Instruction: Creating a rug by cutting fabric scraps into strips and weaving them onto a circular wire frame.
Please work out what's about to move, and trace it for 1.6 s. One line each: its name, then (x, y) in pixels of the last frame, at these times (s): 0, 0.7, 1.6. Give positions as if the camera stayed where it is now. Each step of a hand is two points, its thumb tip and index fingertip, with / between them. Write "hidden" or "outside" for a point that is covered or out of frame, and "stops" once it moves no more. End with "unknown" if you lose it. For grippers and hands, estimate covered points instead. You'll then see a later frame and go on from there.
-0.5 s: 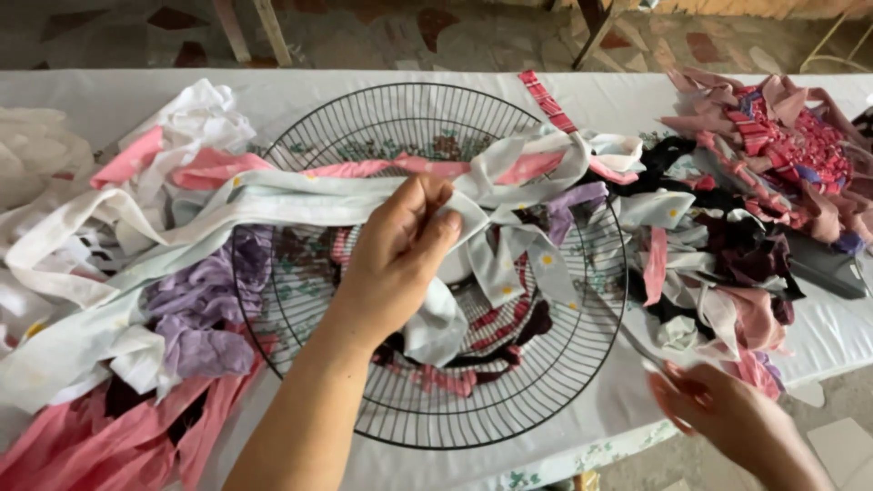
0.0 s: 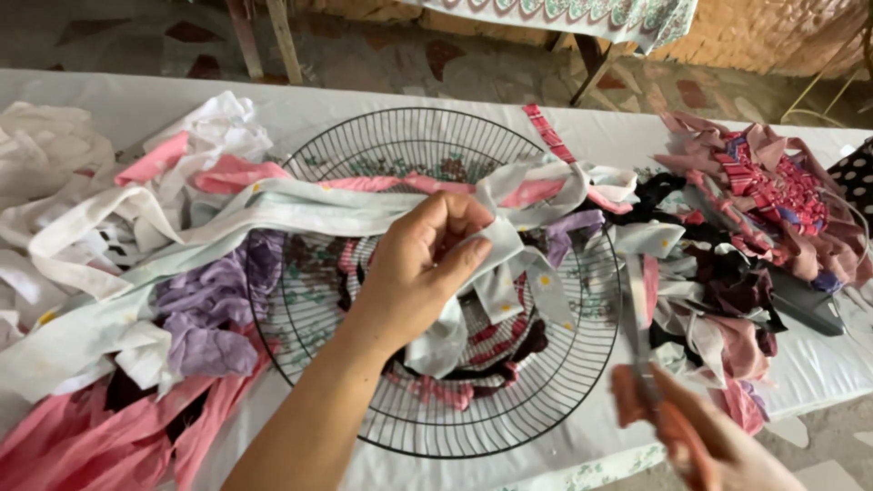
orange-handled scissors: (651, 385) (551, 338) (579, 279)
pale blue daisy-print fabric strip: (496, 243) (499, 244) (465, 259)
left hand: (487, 251)/(490, 229) (490, 259)/(478, 207) (460, 274)/(462, 245)
right hand: (675, 433)/(637, 380) (548, 378)/(550, 374) (560, 326)/(564, 317)

